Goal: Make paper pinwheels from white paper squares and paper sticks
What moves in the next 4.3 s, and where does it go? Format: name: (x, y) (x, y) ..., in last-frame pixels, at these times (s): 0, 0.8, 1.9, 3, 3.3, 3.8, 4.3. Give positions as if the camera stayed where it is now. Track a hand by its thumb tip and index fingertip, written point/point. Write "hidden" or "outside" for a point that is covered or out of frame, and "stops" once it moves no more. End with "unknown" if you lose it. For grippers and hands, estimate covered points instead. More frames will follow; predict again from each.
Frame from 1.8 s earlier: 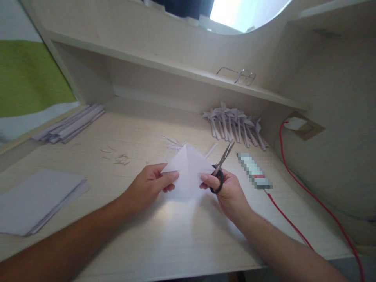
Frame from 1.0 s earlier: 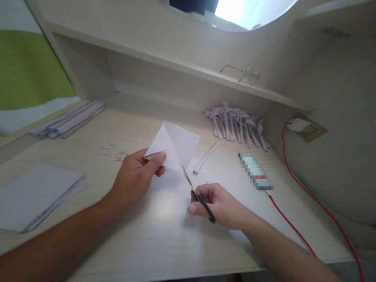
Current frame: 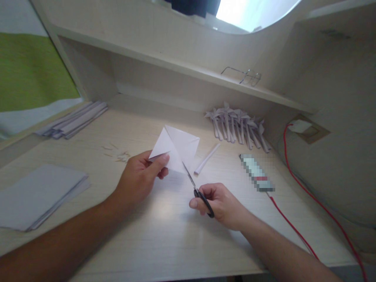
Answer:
white paper square: (176, 151) (180, 156) (181, 157) (188, 172) (190, 192) (177, 170) (176, 167)
black-handled scissors: (196, 190) (196, 190) (197, 189) (221, 169) (213, 176) (217, 184) (214, 190)
left hand: (171, 157)/(166, 168) (178, 166)/(170, 180) (179, 168)/(170, 183) (190, 178)/(188, 171) (184, 194)/(184, 193) (180, 169)/(176, 174) (182, 164)/(179, 168)
right hand: (186, 205)/(202, 211) (187, 204)/(200, 209) (187, 202)/(202, 210) (203, 182)/(208, 181) (202, 191)/(206, 188) (220, 193)/(224, 196) (224, 192)/(224, 195)

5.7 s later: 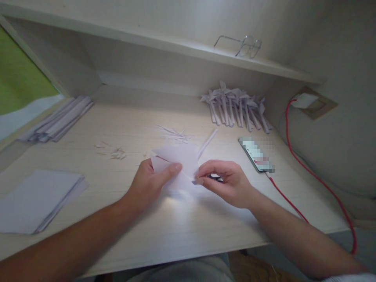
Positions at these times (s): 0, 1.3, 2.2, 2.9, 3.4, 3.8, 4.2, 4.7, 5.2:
white paper square: (178, 167) (180, 167) (183, 169) (180, 168) (180, 169) (181, 171) (185, 175) (186, 170) (180, 169)
left hand: (183, 166)/(182, 167) (185, 165)/(181, 168) (187, 168)/(185, 167) (187, 168)/(185, 169) (188, 170)/(186, 170) (188, 169)/(186, 170) (189, 174)/(189, 178) (186, 169)/(185, 170) (186, 168)/(185, 171)
right hand: (198, 179)/(196, 180) (197, 180)/(203, 174) (200, 167)/(203, 165) (202, 182)/(198, 181) (201, 177)/(200, 175) (202, 178)/(202, 176) (206, 180)/(211, 174) (205, 172)/(210, 169) (205, 182)/(196, 179)

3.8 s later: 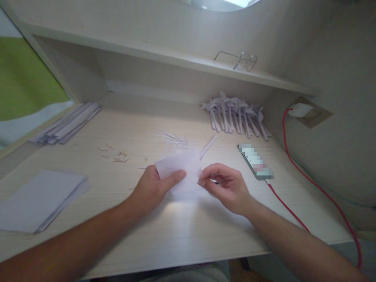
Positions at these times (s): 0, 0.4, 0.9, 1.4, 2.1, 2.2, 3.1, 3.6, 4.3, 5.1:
left hand: (187, 172)/(186, 173) (189, 177)/(189, 182) (186, 173)/(185, 174) (185, 171)/(184, 175) (188, 175)/(188, 176) (188, 175)/(188, 177) (181, 163)/(180, 167) (184, 170)/(183, 173) (186, 173)/(185, 177) (188, 172)/(187, 176)
right hand: (201, 182)/(201, 180) (205, 183)/(210, 177) (204, 176)/(209, 173) (204, 186)/(195, 182) (200, 186)/(196, 183) (200, 185)/(198, 180) (204, 173)/(208, 173) (205, 186)/(198, 182) (201, 182)/(199, 181) (200, 181)/(200, 178)

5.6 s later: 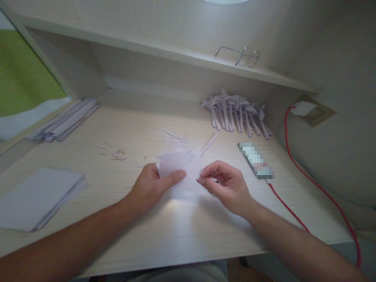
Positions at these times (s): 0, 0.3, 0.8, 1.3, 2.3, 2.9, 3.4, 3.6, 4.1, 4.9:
white paper square: (180, 172) (181, 171) (178, 169) (164, 155) (154, 147) (155, 148) (172, 164) (184, 187) (185, 171) (158, 149)
black-handled scissors: (210, 183) (210, 183) (210, 183) (204, 184) (202, 179) (201, 177) (225, 156) (228, 161) (220, 163) (201, 179)
left hand: (187, 174)/(186, 176) (187, 173)/(186, 176) (185, 170)/(182, 170) (170, 154)/(169, 149) (160, 146)/(160, 139) (162, 147)/(160, 138) (175, 164)/(173, 165) (185, 189)/(182, 191) (181, 166)/(182, 166) (163, 147)/(163, 145)
right hand: (200, 180)/(202, 177) (199, 179)/(203, 175) (203, 177)/(204, 174) (213, 189)/(211, 185) (199, 196)/(207, 189) (198, 195)/(207, 189) (209, 172)/(216, 166) (208, 178)/(213, 166) (203, 174)/(213, 170) (195, 193)/(205, 190)

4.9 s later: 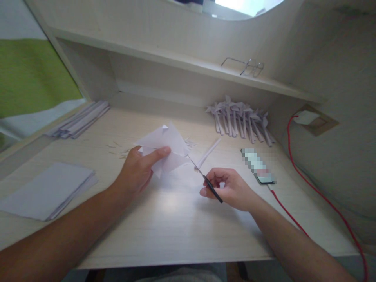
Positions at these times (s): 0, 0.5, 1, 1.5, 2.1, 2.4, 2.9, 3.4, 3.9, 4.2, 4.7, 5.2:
white paper square: (166, 150) (167, 150) (178, 163) (190, 181) (185, 169) (166, 149) (167, 150) (166, 148) (190, 184) (188, 176) (167, 149) (167, 151)
black-handled scissors: (206, 179) (205, 178) (223, 161) (217, 168) (219, 167) (209, 176) (205, 182) (209, 178) (220, 168) (223, 168) (207, 180) (205, 182)
left hand: (171, 147)/(171, 146) (173, 148)/(171, 147) (182, 163)/(179, 164) (189, 182)/(186, 181) (189, 168)/(187, 169) (173, 151)/(173, 146) (174, 151)/(174, 147) (172, 151)/(171, 149) (191, 188)/(187, 188) (192, 175)/(191, 177) (173, 149)/(174, 145) (174, 150)/(173, 145)
right hand: (198, 193)/(207, 191) (199, 191)/(208, 192) (209, 173)/(216, 172) (203, 182)/(211, 177) (202, 179)/(211, 177) (200, 191)/(208, 188) (197, 195)/(206, 194) (202, 189)/(212, 188) (205, 182)/(211, 179) (205, 176)/(211, 176) (202, 196)/(206, 193) (198, 196)/(205, 196)

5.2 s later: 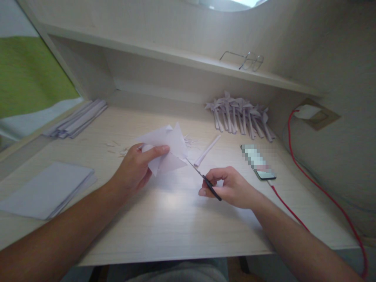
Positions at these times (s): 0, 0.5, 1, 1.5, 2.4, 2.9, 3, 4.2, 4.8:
white paper square: (165, 148) (165, 148) (178, 165) (178, 167) (177, 165) (114, 133) (96, 125) (124, 137) (179, 157)
black-handled scissors: (204, 179) (204, 177) (215, 164) (215, 169) (229, 169) hidden hidden hidden hidden
small toothpick piece: hidden hidden hidden hidden hidden hidden hidden (157, 149) (206, 154)
left hand: (172, 147)/(171, 143) (172, 147)/(170, 142) (182, 163)/(179, 165) (182, 166)/(181, 164) (178, 163)/(175, 168) (113, 133)/(111, 135) (97, 127)/(95, 129) (123, 137)/(122, 138) (179, 156)/(176, 159)
right hand: (198, 193)/(205, 193) (198, 192)/(210, 194) (206, 176)/(211, 177) (208, 182)/(219, 183) (236, 175)/(238, 171) (180, 156)/(180, 159) (163, 150)/(162, 153) (159, 147)/(151, 141) (210, 154)/(204, 143)

